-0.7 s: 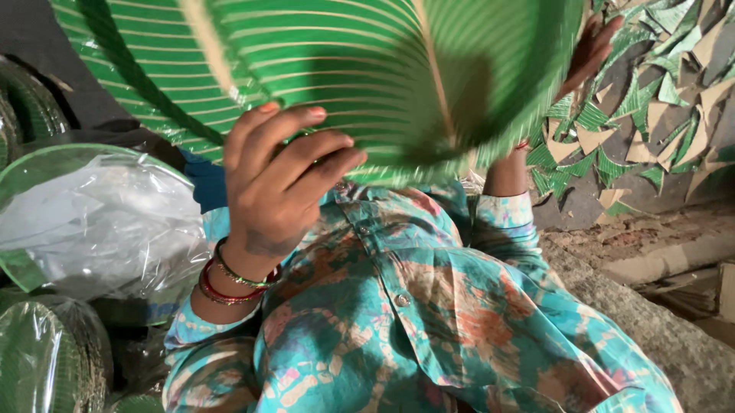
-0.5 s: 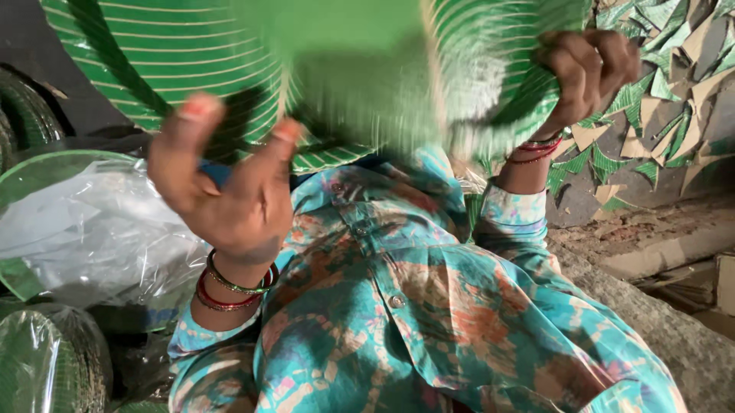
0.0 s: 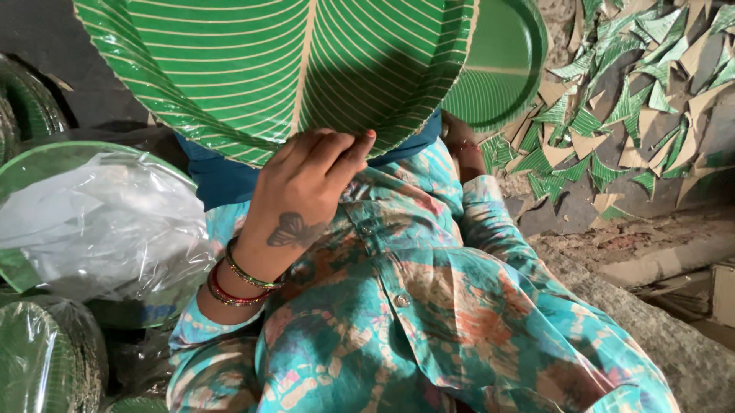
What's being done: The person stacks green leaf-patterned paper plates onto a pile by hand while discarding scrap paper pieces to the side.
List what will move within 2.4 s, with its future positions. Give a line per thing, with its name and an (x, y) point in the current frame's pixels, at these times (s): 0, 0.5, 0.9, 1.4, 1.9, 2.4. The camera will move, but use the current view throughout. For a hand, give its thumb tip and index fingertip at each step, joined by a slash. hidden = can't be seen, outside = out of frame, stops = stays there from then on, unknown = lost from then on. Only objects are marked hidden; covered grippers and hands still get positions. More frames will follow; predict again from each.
stack of green leaf-patterned plates: (281, 52) (272, 52) (125, 84) (271, 58) (265, 61) (116, 84)
green leaf-patterned paper plate: (488, 57) (475, 66) (475, 66) (475, 66) hidden hidden
green leaf-patterned paper plate: hidden hidden (359, 65) (573, 13) (490, 49) hidden
left hand: (363, 169)/(372, 135) (349, 155)/(353, 143) (330, 177)/(338, 171) (372, 177)/(371, 136) (361, 162)/(356, 149) (366, 190)/(371, 183)
right hand: (435, 126)/(435, 104) (422, 109)/(430, 95) (524, 76)/(581, 20) (516, 56)/(522, 33) (421, 120)/(424, 110) (536, 45)/outside

